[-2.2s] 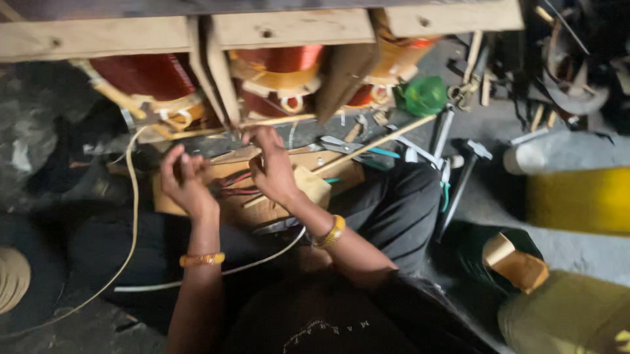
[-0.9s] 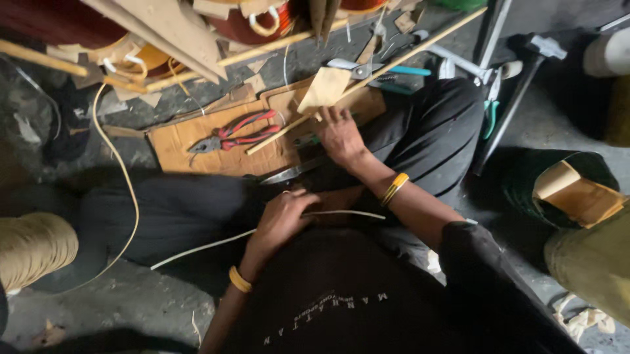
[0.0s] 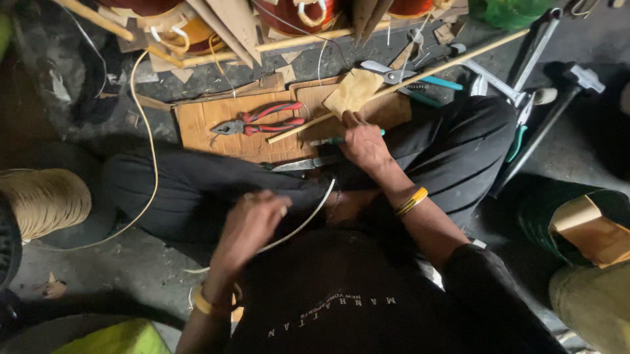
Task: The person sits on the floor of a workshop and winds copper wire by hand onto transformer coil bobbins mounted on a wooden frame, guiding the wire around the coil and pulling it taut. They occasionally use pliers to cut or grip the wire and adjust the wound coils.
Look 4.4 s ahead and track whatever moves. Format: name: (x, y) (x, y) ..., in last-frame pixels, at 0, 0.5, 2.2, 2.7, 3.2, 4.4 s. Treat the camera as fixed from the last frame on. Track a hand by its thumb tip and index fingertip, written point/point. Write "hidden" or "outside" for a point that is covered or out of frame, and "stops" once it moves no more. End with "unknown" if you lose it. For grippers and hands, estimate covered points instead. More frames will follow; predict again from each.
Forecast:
long tan insulating tube: (399, 86) (408, 82) (301, 117) stops
teal-handled cutting pliers: (333, 141) (430, 102) (317, 135) (341, 126) (341, 133) (310, 159)
left hand: (278, 211)/(285, 206) (323, 124)/(327, 100) unknown
right hand: (341, 140)/(341, 130) (365, 115)/(367, 108) (298, 130)/(293, 112) (341, 131)/(340, 112) (358, 142)/(359, 126) (471, 166)/(500, 155)

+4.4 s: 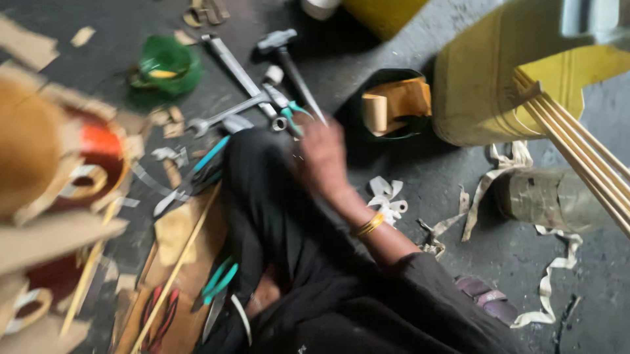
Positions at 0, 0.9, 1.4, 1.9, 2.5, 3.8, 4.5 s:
bunch of curled brown paper sheets: (396, 105) (494, 77) (379, 124) (295, 204) (278, 245) (287, 182) (394, 93)
short tan insulating sleeve: hidden hidden hidden hidden (241, 106) hidden (161, 198)
left hand: (151, 326)/(139, 313) (231, 234)/(231, 222) (352, 195)/(343, 136) (293, 238)/(243, 201) (291, 268)/(251, 230) (295, 239)/(279, 150) (400, 136)/(388, 103)
right hand: (294, 150)/(294, 124) (528, 102)/(571, 108) (382, 171)/(381, 156) (395, 125)/(396, 132) (247, 110)/(241, 99) (160, 189)/(165, 191) (153, 194)/(143, 186)

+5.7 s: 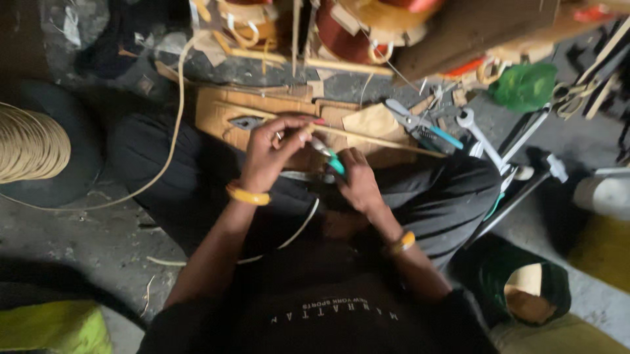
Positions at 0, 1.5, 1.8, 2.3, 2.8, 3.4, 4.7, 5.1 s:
short tan insulating sleeve: (306, 132) (310, 142) (304, 143) (367, 147) (409, 143) (361, 157) (371, 146) (398, 118)
thin coil lead wire: (402, 79) (402, 79) (402, 79) (405, 88) (408, 97) (405, 97) (408, 100) (414, 95)
left hand: (307, 135)/(313, 125) (313, 148)/(310, 144) (302, 149)/(302, 129) (367, 156)/(375, 145) (400, 110)/(407, 108) (391, 111)/(396, 109) (400, 117)/(403, 114) (399, 103)/(402, 101)
right hand: (335, 174)/(340, 151) (320, 174)/(330, 169) (317, 171)/(327, 153) (359, 161)/(363, 150) (406, 147)/(411, 137) (364, 162)/(365, 150) (373, 148)/(374, 145) (403, 112)/(399, 107)

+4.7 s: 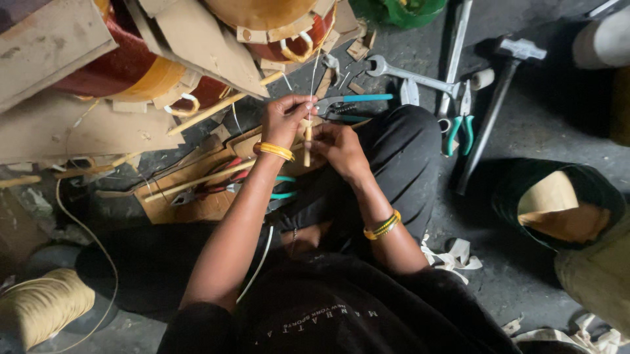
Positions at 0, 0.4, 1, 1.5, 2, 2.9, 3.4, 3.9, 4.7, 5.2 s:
short tan insulating sleeve: (307, 144) (308, 106) (309, 83) (312, 71) (302, 66) (301, 59) (302, 54) (297, 52) stops
thin coil lead wire: (314, 79) (314, 71) (305, 106) (302, 107) (289, 80) (294, 77) (293, 74) (293, 65) (295, 72) (300, 68)
left hand: (312, 102)/(316, 97) (301, 91)/(307, 85) (307, 110)/(313, 107) (300, 116)/(302, 100) (273, 112)/(282, 82) (307, 94)/(281, 73) (313, 96)/(279, 68) (287, 51)/(283, 47) (289, 74)/(288, 68) (279, 58)/(287, 64)
right hand: (308, 146)/(309, 140) (307, 99)/(303, 95) (309, 72)/(302, 65) (308, 70)/(304, 70) (302, 61)/(305, 62) (301, 53)/(302, 59) (298, 47)/(300, 55) (300, 55)/(302, 59) (304, 71)/(307, 64) (307, 67)/(305, 67)

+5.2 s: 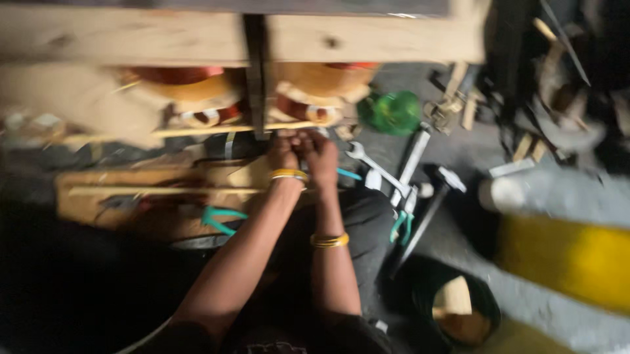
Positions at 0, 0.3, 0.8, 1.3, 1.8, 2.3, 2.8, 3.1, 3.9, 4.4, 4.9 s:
thin coil lead wire: (298, 134) (292, 127) (291, 128) (281, 129) (289, 125) (292, 125) (289, 125) (286, 129) (291, 128) (290, 129) (298, 130)
right hand: (302, 135)/(299, 134) (299, 128)/(292, 130) (302, 125)/(296, 130) (285, 134)/(288, 128) (306, 126)/(304, 126) (296, 123)/(289, 128) (300, 129)/(303, 127) (285, 138)/(289, 130) (291, 125)/(285, 130) (292, 134)/(295, 130) (332, 125)/(319, 130)

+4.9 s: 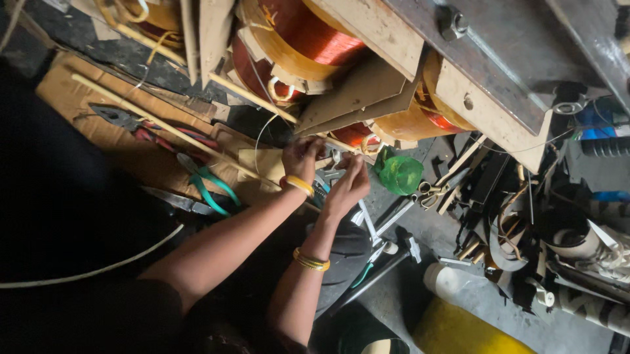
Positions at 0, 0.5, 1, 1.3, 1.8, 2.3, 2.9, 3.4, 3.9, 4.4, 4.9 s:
left hand: (322, 133)/(322, 132) (329, 133)/(330, 143) (326, 141)/(326, 151) (325, 142)/(323, 136) (322, 134)/(328, 140) (326, 136)/(320, 148) (321, 137)/(322, 136) (327, 133)/(326, 143) (325, 153)/(320, 132) (327, 149)/(320, 138) (327, 142)/(326, 138)
right hand: (360, 159)/(344, 157) (328, 146)/(324, 148) (332, 144)/(318, 143) (332, 148)/(333, 148) (352, 156)/(347, 149) (322, 147)/(315, 148) (321, 147)/(327, 144) (329, 146)/(321, 147) (327, 150)/(321, 145) (333, 158)/(334, 151) (330, 152)/(325, 146)

